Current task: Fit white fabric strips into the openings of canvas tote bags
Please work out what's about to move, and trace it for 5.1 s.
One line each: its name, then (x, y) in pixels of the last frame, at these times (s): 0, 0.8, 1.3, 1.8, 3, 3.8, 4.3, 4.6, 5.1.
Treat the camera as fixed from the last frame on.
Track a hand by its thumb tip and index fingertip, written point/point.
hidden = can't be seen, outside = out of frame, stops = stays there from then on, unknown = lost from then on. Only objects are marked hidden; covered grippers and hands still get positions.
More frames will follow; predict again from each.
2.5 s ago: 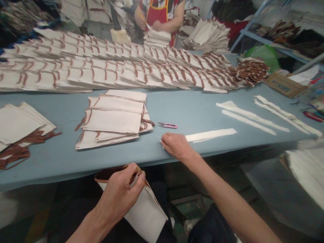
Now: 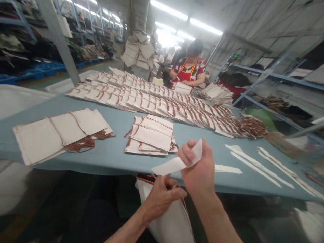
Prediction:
canvas tote bag with brown trim: hidden (141, 213) (135, 208) (130, 221) (138, 185) (141, 189) (143, 198) (141, 206) (135, 198)
white fabric strip: (177, 163) (136, 173) (149, 168) (140, 189) (149, 172) (152, 173) (151, 175) (144, 187) (143, 176)
right hand: (201, 136)/(192, 147) (137, 174)/(134, 170) (152, 158)/(151, 168) (139, 177)/(139, 189) (146, 165)/(147, 174) (148, 167)/(151, 176) (146, 170)/(152, 180) (144, 173)/(149, 186) (145, 175)/(146, 186)

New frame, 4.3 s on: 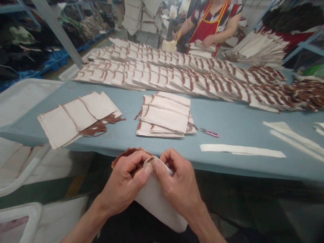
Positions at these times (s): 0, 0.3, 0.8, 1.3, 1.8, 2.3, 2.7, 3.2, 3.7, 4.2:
canvas tote bag with brown trim: (153, 194) (150, 204) (144, 193) (145, 195) (154, 211) (150, 218) (138, 221) (123, 240) (126, 234) (131, 236)
white fabric strip: (162, 166) (154, 180) (153, 167) (152, 169) (157, 192) (156, 196) (154, 198) (143, 234) (144, 233) (152, 240)
left hand: (153, 163)/(154, 172) (149, 166)/(152, 180) (144, 165)/(151, 176) (141, 170)/(149, 179) (143, 168)/(144, 186) (151, 175)/(144, 188) (147, 173)/(143, 187) (130, 189)/(133, 203) (132, 200)/(144, 205) (141, 193)/(130, 223)
right hand: (155, 160)/(163, 171) (152, 165)/(159, 179) (154, 166)/(156, 178) (152, 167)/(158, 181) (145, 171)/(159, 181) (146, 163)/(159, 177) (170, 152)/(154, 148) (129, 210)/(157, 198) (137, 197)/(160, 203) (148, 214)/(161, 213)

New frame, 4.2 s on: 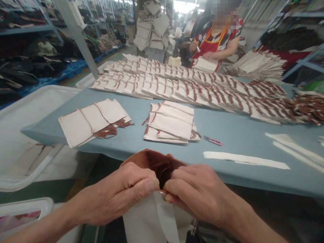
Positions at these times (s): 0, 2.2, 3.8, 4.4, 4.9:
canvas tote bag with brown trim: (89, 121) (89, 121) (158, 109) (171, 176) (175, 187)
right hand: (164, 194)/(171, 201) (122, 146)/(127, 155) (145, 65)/(150, 86) (177, 177)/(176, 170) (198, 191)/(186, 191)

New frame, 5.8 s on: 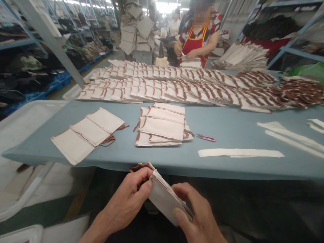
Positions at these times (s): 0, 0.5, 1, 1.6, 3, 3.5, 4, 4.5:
canvas tote bag with brown trim: (163, 196) (146, 208) (144, 216) (148, 212) (144, 206) (153, 206) (163, 203) (175, 199)
left hand: (154, 179)/(156, 190) (143, 187)/(143, 203) (139, 193)/(140, 209) (147, 187)/(146, 203) (146, 179)/(147, 193) (149, 183)/(153, 195) (166, 192)/(162, 201) (174, 187)/(171, 201)
right hand: (176, 204)/(172, 194) (141, 194)/(153, 191) (138, 197)/(150, 199) (151, 187)/(152, 194) (147, 186)/(153, 191) (163, 197)/(160, 198) (168, 199)/(170, 208) (178, 198)/(180, 203)

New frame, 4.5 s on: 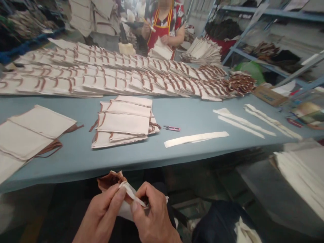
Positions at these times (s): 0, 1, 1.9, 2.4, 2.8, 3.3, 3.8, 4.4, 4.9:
canvas tote bag with brown trim: (128, 204) (151, 187) (154, 180) (156, 177) (155, 179) (150, 194) (116, 225) outside (83, 233)
white fabric strip: (197, 138) (197, 136) (200, 135) (216, 131) (243, 126) (180, 128) (137, 164) (86, 200) (104, 184)
left hand: (127, 191)/(126, 206) (146, 156)/(143, 169) (169, 149)/(173, 141) (170, 149)/(173, 141) (170, 149)/(173, 141) (167, 163)/(168, 167) (104, 190)/(135, 164) (93, 204)/(112, 196) (75, 195)/(92, 197)
right hand: (135, 201)/(136, 205) (168, 143)/(171, 143) (187, 133)/(185, 140) (231, 116)/(226, 118) (249, 104)/(244, 107) (202, 104)/(182, 111) (154, 130)/(125, 145) (113, 185)/(116, 179) (94, 174)/(94, 185)

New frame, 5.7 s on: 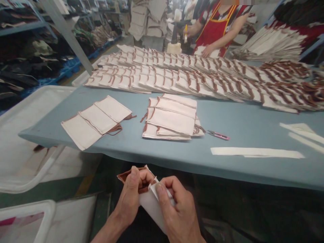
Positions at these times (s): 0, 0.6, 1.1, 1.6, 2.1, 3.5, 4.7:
canvas tote bag with brown trim: (151, 204) (147, 204) (146, 205) (148, 208) (148, 207) (155, 224) (154, 212)
white fabric strip: (161, 192) (159, 197) (159, 197) (162, 198) (157, 193) (170, 217) (161, 195)
left hand: (135, 166)/(152, 192) (128, 168)/(149, 193) (137, 174)/(150, 197) (153, 190)/(152, 196) (144, 198)/(148, 209) (156, 198)/(157, 201) (156, 176)/(146, 194)
right hand: (158, 185)/(157, 195) (156, 190)/(156, 198) (157, 190)/(156, 200) (158, 189)/(158, 198) (148, 195)/(159, 207) (169, 194)/(177, 196) (158, 195)/(163, 211)

